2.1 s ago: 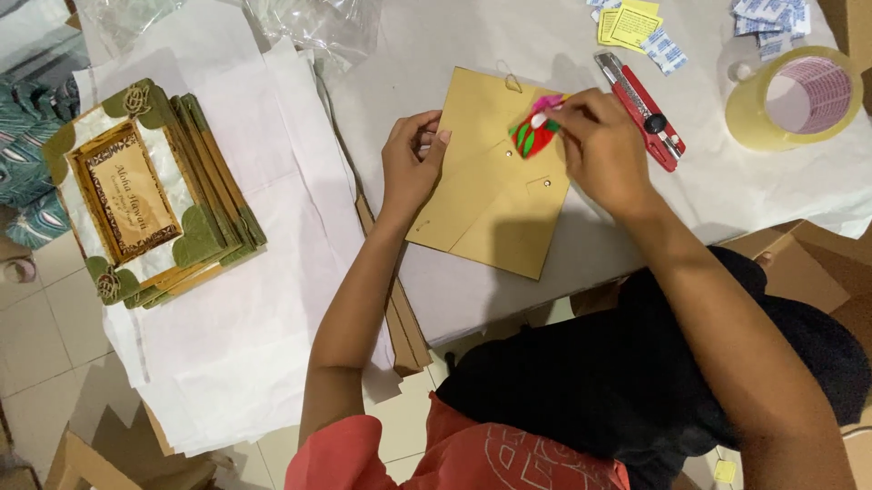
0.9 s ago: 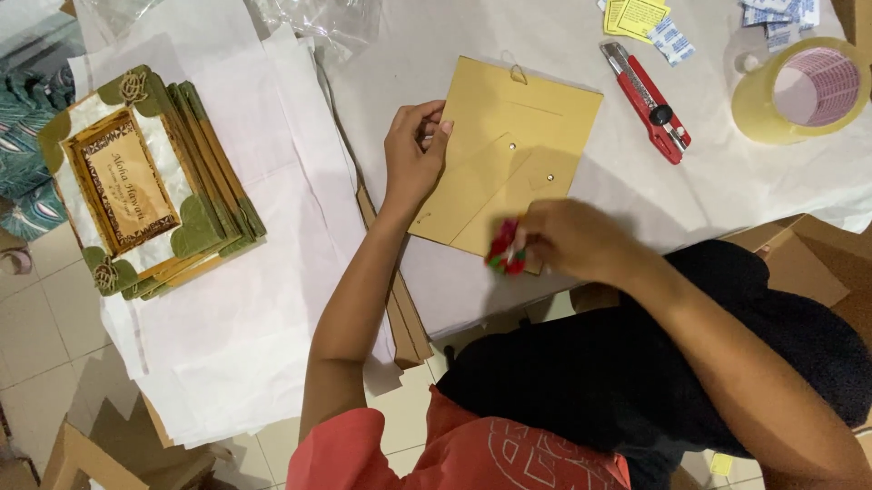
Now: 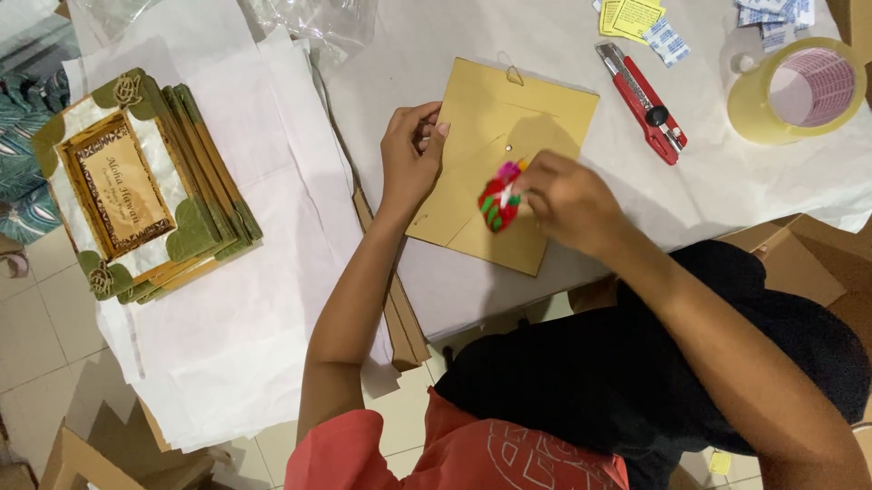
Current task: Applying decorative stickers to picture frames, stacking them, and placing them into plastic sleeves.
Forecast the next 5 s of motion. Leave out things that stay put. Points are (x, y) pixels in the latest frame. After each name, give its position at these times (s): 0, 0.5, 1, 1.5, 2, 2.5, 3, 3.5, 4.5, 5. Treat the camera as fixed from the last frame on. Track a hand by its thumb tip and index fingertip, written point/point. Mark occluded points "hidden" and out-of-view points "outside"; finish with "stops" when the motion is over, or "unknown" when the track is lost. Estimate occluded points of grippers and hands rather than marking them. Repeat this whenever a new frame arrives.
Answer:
red floral cloth: (501, 197) (535, 127) (540, 110) (538, 108) (576, 140) (544, 132) (561, 104) (577, 88) (544, 115) (555, 101)
right hand: (524, 197)/(522, 192) (559, 138)/(549, 133) (548, 142)/(555, 102) (540, 153)/(541, 120) (586, 147)/(599, 139) (544, 150)/(541, 148) (569, 131)/(553, 121) (585, 116)/(567, 106) (522, 172)/(521, 127) (528, 156)/(534, 111)

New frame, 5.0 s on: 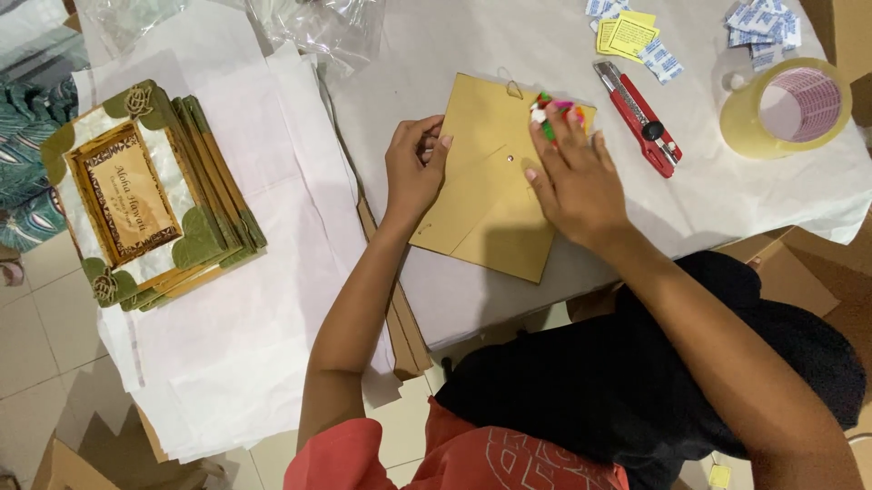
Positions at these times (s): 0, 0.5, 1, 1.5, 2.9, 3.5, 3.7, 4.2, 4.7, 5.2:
red floral cloth: (555, 114) (544, 141) (565, 105) (549, 152) (472, 235) (508, 196) (488, 225) (516, 214) (490, 219) (500, 203)
right hand: (528, 167)/(534, 124) (513, 207)/(523, 156) (531, 166)/(545, 116) (541, 192)/(533, 167) (479, 236)/(482, 240) (522, 211)/(517, 206) (499, 220)/(492, 224) (531, 218)/(530, 223) (503, 224)/(502, 217) (514, 206)/(514, 198)

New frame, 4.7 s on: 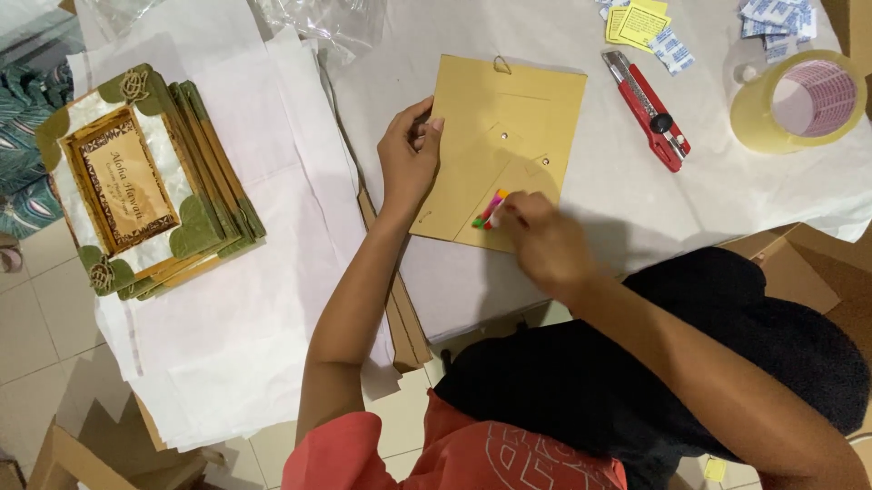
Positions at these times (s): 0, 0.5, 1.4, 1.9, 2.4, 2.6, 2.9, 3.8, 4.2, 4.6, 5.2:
green and white picture frame with tan backing: (496, 155) (494, 155) (494, 156) (496, 158) (496, 155) (496, 156) (494, 158) (506, 169) stops
red floral cloth: (490, 211) (501, 195) (490, 217) (534, 151) (486, 219) (489, 210) (500, 160) (457, 241) (475, 192) (498, 156) (460, 228)
left hand: (436, 121)/(431, 101) (434, 123)/(428, 99) (435, 121)/(430, 99) (435, 122)/(430, 99) (437, 119)/(431, 97) (436, 121)/(431, 97) (436, 122)/(429, 98) (432, 120)/(437, 124) stops
right hand: (503, 216)/(503, 209) (515, 198)/(515, 189) (485, 232)/(480, 228) (517, 175)/(517, 155) (475, 247)/(460, 227) (473, 245)/(465, 215) (494, 195)/(492, 156) (452, 293)/(438, 242) (466, 235)/(454, 191) (483, 202)/(482, 150) (451, 280)/(437, 229)

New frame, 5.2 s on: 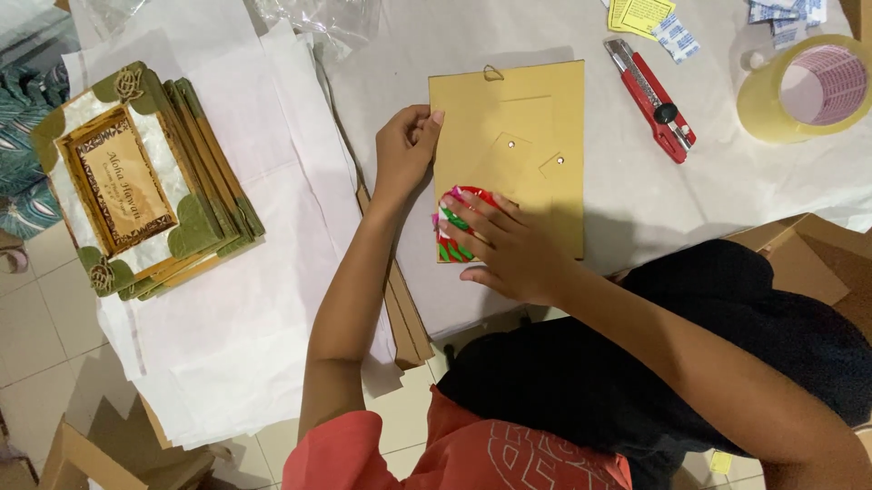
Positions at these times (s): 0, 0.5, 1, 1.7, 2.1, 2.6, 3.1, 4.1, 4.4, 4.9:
red floral cloth: (462, 223) (465, 200) (471, 141) (490, 108) (481, 103) (514, 86) (564, 77) (577, 161) (566, 127) (571, 109)
left hand: (437, 114)/(438, 116) (436, 113)/(438, 112) (420, 98)/(440, 135) (426, 114)/(439, 113) (432, 112)/(441, 121) (435, 112)/(441, 126) (436, 112)/(442, 125) (430, 111)/(439, 118) stops
right hand: (454, 276)/(439, 225) (461, 246)/(445, 200) (454, 191)/(450, 137) (463, 150)/(476, 94) (456, 147)/(461, 95) (493, 116)/(507, 66) (539, 113)/(568, 57) (572, 205)/(566, 161) (557, 169)/(559, 126) (560, 144)/(560, 105)

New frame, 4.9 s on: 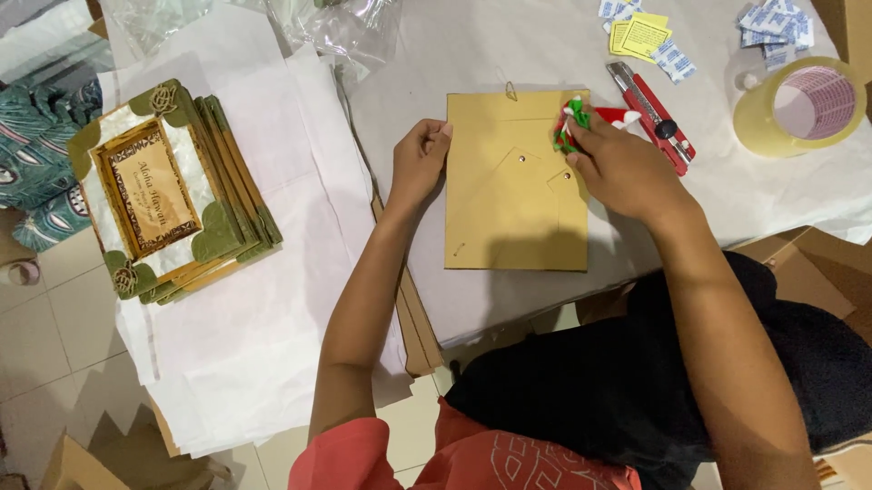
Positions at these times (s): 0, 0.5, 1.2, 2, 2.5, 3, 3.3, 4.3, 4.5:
green and white picture frame with tan backing: (516, 181) (515, 178) (497, 188) (50, 302) (129, 199) (136, 203) (122, 208) (140, 207) (140, 207)
red floral cloth: (579, 125) (588, 171) (569, 157) stops
left hand: (443, 127)/(451, 133) (446, 125)/(452, 133) (454, 154)/(439, 118) outside (159, 115)/(108, 61) (177, 129)/(142, 80) (141, 128)/(99, 79) (467, 144)/(462, 103) (498, 64)/(475, 19)
right hand: (570, 158)/(568, 122) (604, 172)/(599, 174) (582, 125)/(593, 143) stops

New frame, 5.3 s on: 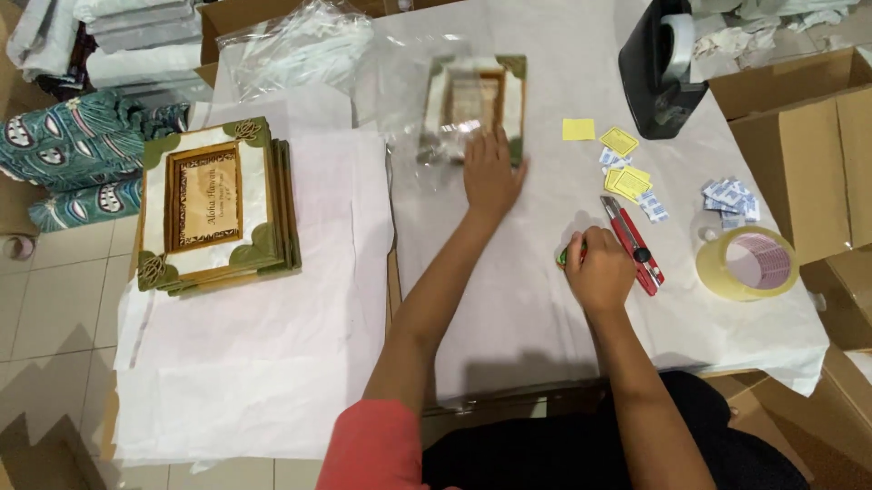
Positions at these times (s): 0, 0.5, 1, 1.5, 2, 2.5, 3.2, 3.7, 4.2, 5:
red floral cloth: (565, 256) (581, 249) (582, 249) (580, 247) (589, 247) (586, 270) (585, 290) stops
green and white picture frame with tan backing: (473, 109) (519, 214) (514, 212) (514, 212) (515, 217) (522, 280) (527, 269) (531, 269) (537, 282) (536, 283)
clear plastic sleeve: (436, 109) (465, 201) (481, 98) (372, 115) (366, 109) (366, 109) hidden hidden hidden hidden
left hand: (528, 159)/(500, 131) (509, 216)/(516, 179) (428, 167)/(456, 120) (426, 164)/(406, 123) (487, 221)/(484, 184) (484, 235)/(486, 227) (502, 230)/(494, 209) (494, 220)/(498, 213) (468, 198)/(467, 194) (451, 213)/(479, 218)
right hand: (579, 234)/(584, 251) (580, 233)/(586, 248) (583, 232)/(587, 247) (581, 231)/(587, 247) (581, 232)/(588, 248) (592, 252)/(604, 252) (590, 270)/(609, 275) (598, 274)/(614, 276) stops

